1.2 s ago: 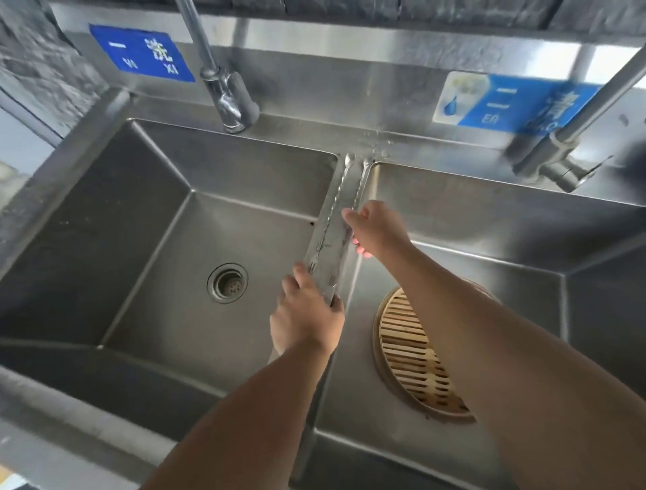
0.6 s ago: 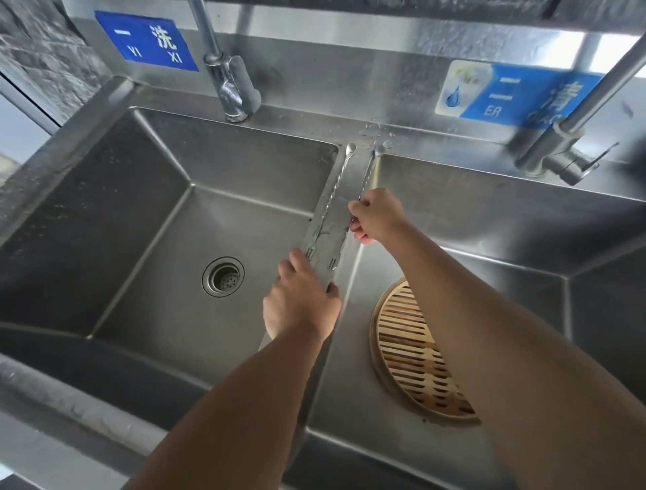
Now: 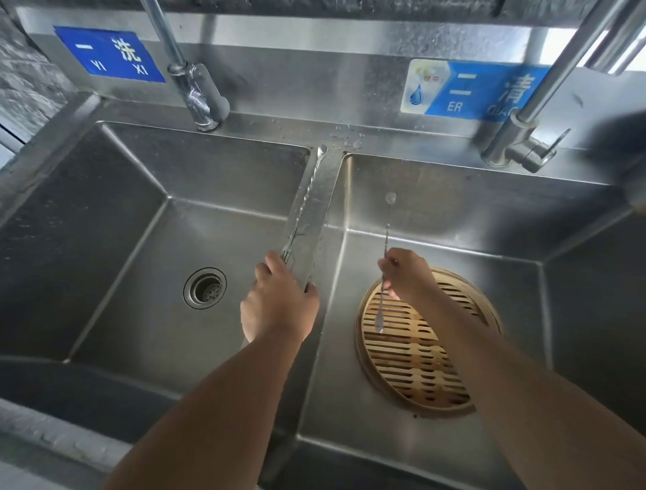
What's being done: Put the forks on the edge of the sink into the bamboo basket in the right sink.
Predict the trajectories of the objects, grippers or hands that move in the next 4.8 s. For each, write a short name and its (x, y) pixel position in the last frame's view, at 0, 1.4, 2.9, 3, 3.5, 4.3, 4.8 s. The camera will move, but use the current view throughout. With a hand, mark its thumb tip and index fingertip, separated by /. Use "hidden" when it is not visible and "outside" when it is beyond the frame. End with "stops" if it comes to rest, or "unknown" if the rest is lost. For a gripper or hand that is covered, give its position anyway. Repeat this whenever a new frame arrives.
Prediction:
long twisted metal fork: (385, 265) (441, 343) stops
right hand: (384, 260)/(382, 273) (443, 338)/(439, 351) (441, 339)/(440, 352) (446, 341)/(442, 353) (444, 337)/(441, 350) stops

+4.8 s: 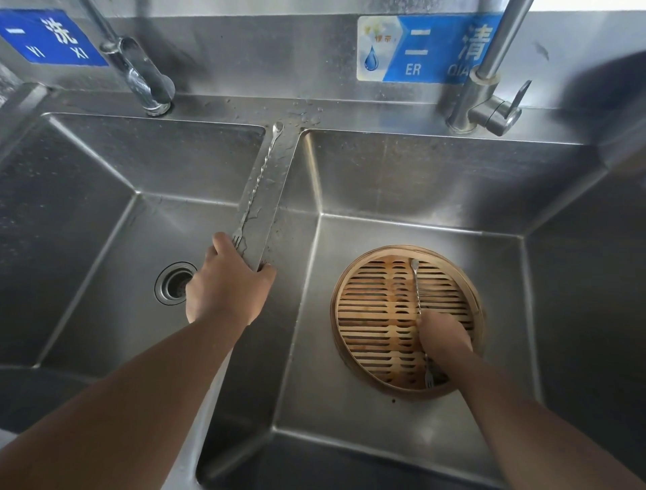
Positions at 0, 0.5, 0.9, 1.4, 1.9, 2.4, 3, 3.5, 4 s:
long twisted metal fork: (256, 184) (256, 184) (256, 184) (263, 183) (274, 188) (330, 219) (387, 304) (387, 320) (385, 319)
right hand: (425, 316)/(423, 332) (420, 320)/(429, 334) (339, 243)/(345, 254) (255, 178)/(282, 175) (272, 182)/(291, 192) (333, 218)/(333, 233) (394, 304)/(392, 308) (395, 331)/(393, 322) (390, 316)/(388, 319)

